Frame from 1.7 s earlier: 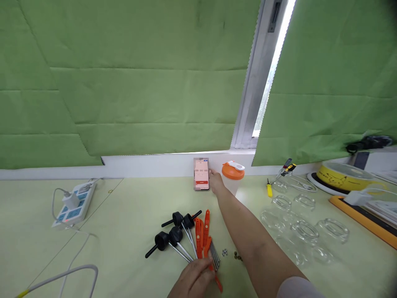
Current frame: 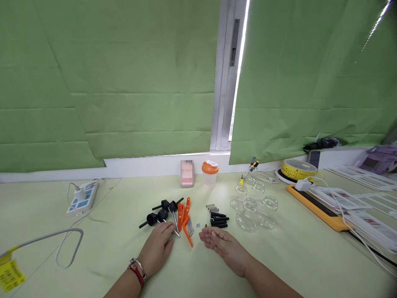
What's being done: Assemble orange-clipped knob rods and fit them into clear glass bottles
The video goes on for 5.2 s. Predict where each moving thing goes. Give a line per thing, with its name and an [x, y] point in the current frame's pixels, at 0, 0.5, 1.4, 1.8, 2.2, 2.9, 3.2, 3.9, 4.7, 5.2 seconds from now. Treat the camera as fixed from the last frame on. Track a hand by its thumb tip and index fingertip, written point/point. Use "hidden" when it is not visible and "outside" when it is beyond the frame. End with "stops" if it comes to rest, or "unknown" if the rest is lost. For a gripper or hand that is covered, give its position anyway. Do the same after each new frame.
black knob with metal rod: [153, 219] [153, 219] [153, 222] [153, 223] [153, 223] [150, 230] [149, 233] [176, 248] stops
small brass nut: hidden [210, 228] [210, 228] [210, 228] hidden hidden hidden [213, 238] [208, 238] [209, 238]
left hand: [172, 239]/[179, 227] [152, 214]/[153, 211] [155, 227]/[151, 221] [124, 212]/[135, 211] [147, 213]/[150, 210] [155, 237]/[151, 231] [154, 240]/[152, 231] [186, 258]/[186, 251] [187, 257]/[190, 248] [188, 256]/[190, 248]
right hand: [213, 232]/[204, 233] [218, 232]/[213, 229] [213, 229]/[208, 220] [228, 216]/[222, 207] [211, 231]/[207, 230] [213, 228]/[209, 230] [213, 229]/[210, 231] [212, 236]/[214, 240] [208, 237]/[211, 239] [210, 239]/[212, 241]

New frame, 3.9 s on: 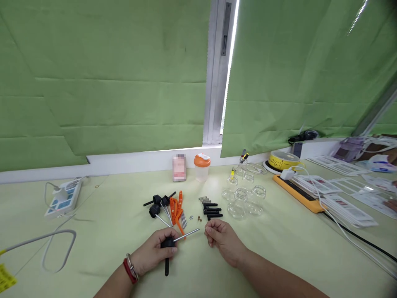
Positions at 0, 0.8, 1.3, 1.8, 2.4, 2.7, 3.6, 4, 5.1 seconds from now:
black knob with metal rod: [169, 243] [171, 242] [172, 242] [173, 242] [173, 233] stops
left hand: [180, 251]/[179, 244] [180, 250]/[183, 242] [181, 250]/[184, 241] [182, 248]/[185, 240] [182, 239]/[181, 234] stops

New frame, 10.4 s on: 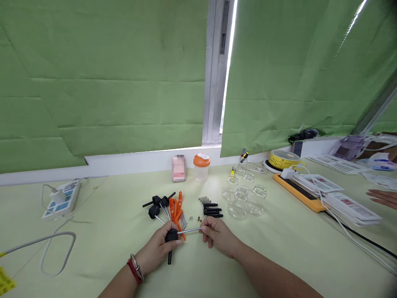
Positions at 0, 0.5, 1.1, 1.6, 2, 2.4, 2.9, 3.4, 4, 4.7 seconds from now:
black knob with metal rod: [173, 235] [173, 235] [115, 220] [117, 226] [115, 230] stops
black knob with metal rod: [154, 212] [154, 212] [154, 212] [154, 212] [152, 216] [153, 232] [155, 234] [172, 235] stops
left hand: [181, 240]/[179, 236] [181, 239]/[179, 236] [121, 218]/[117, 219] [132, 222]/[128, 214] [152, 224]/[159, 212] [153, 240]/[161, 219] [160, 243]/[165, 228] [174, 226]/[176, 235] [177, 225]/[176, 235] [178, 224]/[177, 235]
right hand: [202, 227]/[203, 232] [201, 224]/[203, 231] [207, 223]/[202, 220] [207, 227]/[200, 220] [207, 226]/[201, 223] [205, 226]/[200, 226] [203, 228]/[201, 233] [204, 223]/[203, 222] stops

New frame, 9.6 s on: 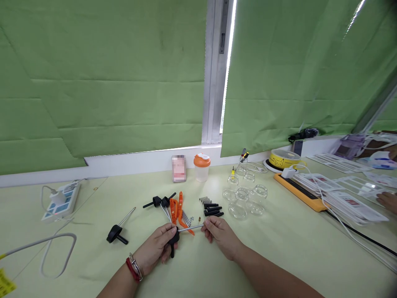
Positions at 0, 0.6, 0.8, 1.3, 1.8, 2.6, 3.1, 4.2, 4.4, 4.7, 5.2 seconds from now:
black knob with metal rod: [116, 231] [116, 231] [116, 231] [116, 231] [116, 231] [116, 231] [116, 231] [106, 238] [105, 239] [109, 238] [109, 238]
black knob with metal rod: [175, 236] [175, 236] [175, 236] [175, 236] [175, 236] [175, 236] [153, 225] [130, 226] stops
black knob with metal rod: [157, 201] [157, 201] [157, 201] [157, 201] [157, 201] [157, 201] [157, 201] [157, 201] [157, 201] [157, 207] [157, 218]
left hand: [178, 225]/[177, 236] [178, 226]/[177, 236] [178, 226]/[178, 237] [178, 226]/[177, 236] [177, 226]/[178, 236] [177, 226]/[177, 235] [162, 219]/[161, 223] [132, 218]/[130, 228] [136, 213]/[135, 218] [155, 207]/[162, 195] [156, 225]/[161, 221]
right hand: [205, 219]/[204, 230] [204, 223]/[206, 227] [204, 222]/[206, 228] [203, 226]/[206, 227] [203, 223]/[205, 231] [203, 222]/[204, 232] [204, 222]/[202, 228] [205, 230]/[198, 221] [207, 230]/[201, 227] [209, 230]/[205, 236] [211, 232]/[209, 238]

